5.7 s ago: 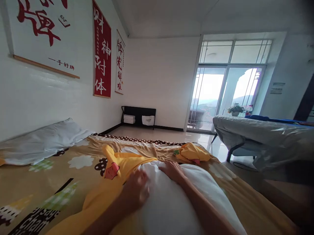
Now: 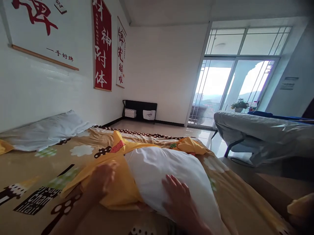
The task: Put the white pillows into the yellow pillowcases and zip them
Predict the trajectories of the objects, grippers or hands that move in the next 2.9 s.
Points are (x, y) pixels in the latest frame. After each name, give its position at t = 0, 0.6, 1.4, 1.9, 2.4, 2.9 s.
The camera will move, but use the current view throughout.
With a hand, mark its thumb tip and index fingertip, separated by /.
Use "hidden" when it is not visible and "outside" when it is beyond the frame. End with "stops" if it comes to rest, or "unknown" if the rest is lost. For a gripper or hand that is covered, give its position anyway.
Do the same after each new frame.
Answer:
white pillow: (172, 183) (168, 170) (166, 175) (167, 177) (163, 182) (168, 179)
yellow cartoon-print pillowcase: (112, 173) (110, 175) (109, 177) (104, 178) (104, 173) (106, 163)
right hand: (168, 199)/(161, 182) (170, 175)/(161, 170) (162, 192)/(156, 194) (159, 211)/(155, 206) (166, 159)/(170, 161) (167, 163)/(167, 168)

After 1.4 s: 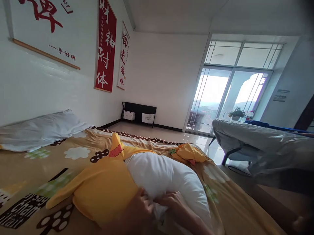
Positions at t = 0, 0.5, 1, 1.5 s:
white pillow: (167, 183) (168, 186) (163, 190) (171, 189)
yellow cartoon-print pillowcase: (105, 184) (101, 185) (101, 179) (104, 168)
left hand: (156, 214)/(156, 212) (149, 192)/(146, 199) (142, 211)/(139, 215) (145, 153)/(149, 150)
right hand: (163, 202)/(156, 204) (160, 224)/(155, 219) (167, 165)/(171, 168) (170, 171)/(170, 176)

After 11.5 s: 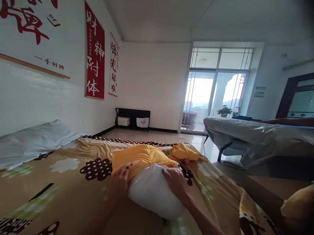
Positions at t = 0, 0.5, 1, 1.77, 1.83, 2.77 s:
white pillow: (156, 189) (163, 171) (162, 189) (157, 191) (158, 191) (173, 194)
left hand: (125, 177)/(128, 170) (141, 172)/(140, 168) (139, 172)/(138, 171) (139, 177)/(140, 180) (141, 184)/(140, 183) (139, 190)/(143, 188)
right hand: (164, 171)/(165, 175) (177, 153)/(176, 157) (171, 183)/(170, 189) (150, 181)/(148, 183) (150, 179)/(148, 181) (159, 215)/(155, 195)

